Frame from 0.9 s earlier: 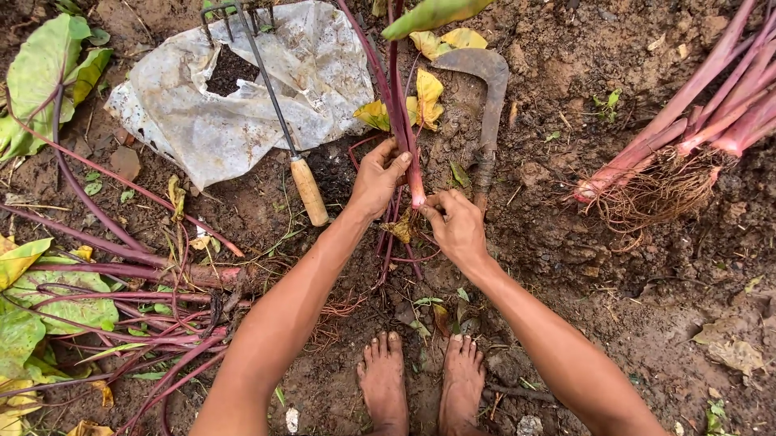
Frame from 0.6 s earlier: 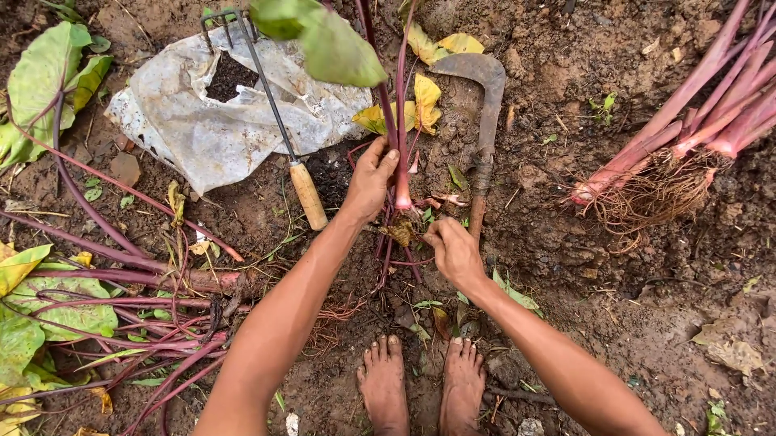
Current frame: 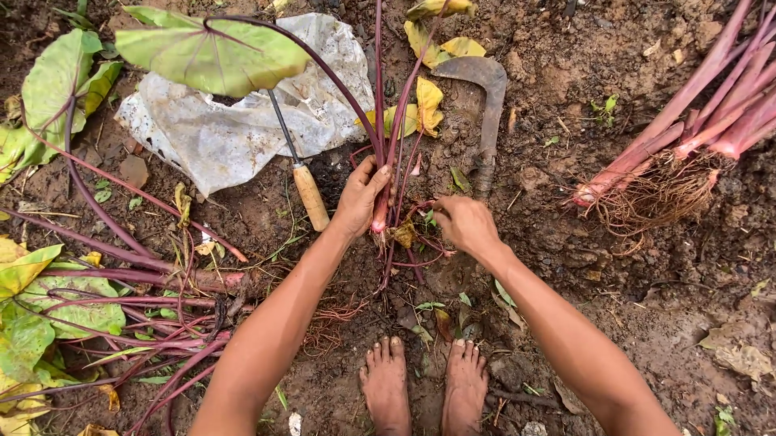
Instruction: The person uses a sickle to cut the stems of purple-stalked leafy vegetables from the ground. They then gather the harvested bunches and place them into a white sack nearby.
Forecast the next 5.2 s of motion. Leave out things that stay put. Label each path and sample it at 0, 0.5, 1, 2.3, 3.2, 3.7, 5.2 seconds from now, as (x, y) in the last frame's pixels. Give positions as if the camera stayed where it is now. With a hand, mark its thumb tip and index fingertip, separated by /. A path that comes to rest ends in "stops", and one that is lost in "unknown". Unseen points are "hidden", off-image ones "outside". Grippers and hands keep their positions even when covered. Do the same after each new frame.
purple-stalked taro plant: (384, 157) (381, 169) (379, 163) (397, 148) (419, 127) (434, 136) (394, 141)
sickle with wooden handle: (489, 133) (487, 130) (503, 146) (512, 173) stops
left hand: (386, 171)/(391, 164) (389, 180)/(384, 171) (384, 177)/(385, 167) (408, 166)/(399, 156) (421, 137)/(424, 130) (427, 145)/(433, 142) (408, 163)/(406, 139)
right hand: (441, 216)/(436, 209) (476, 156)/(496, 144) (490, 159)/(504, 152) (482, 183)/(501, 160) (444, 185)/(443, 186) (447, 189)/(437, 191) (463, 181)/(465, 161)

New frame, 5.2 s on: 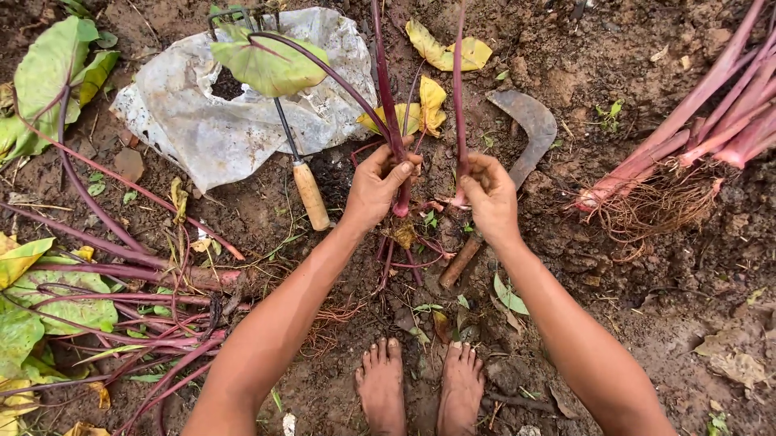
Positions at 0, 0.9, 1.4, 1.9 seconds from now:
purple-stalked taro plant: (395, 139) (417, 173) (412, 178) (409, 184)
left hand: (409, 163)/(408, 138) (419, 192)/(420, 182) (415, 192)/(410, 182) (417, 199)/(412, 190)
right hand: (464, 182)/(466, 162) (433, 149)/(432, 131) (495, 193)/(517, 194) (500, 192)/(534, 183)

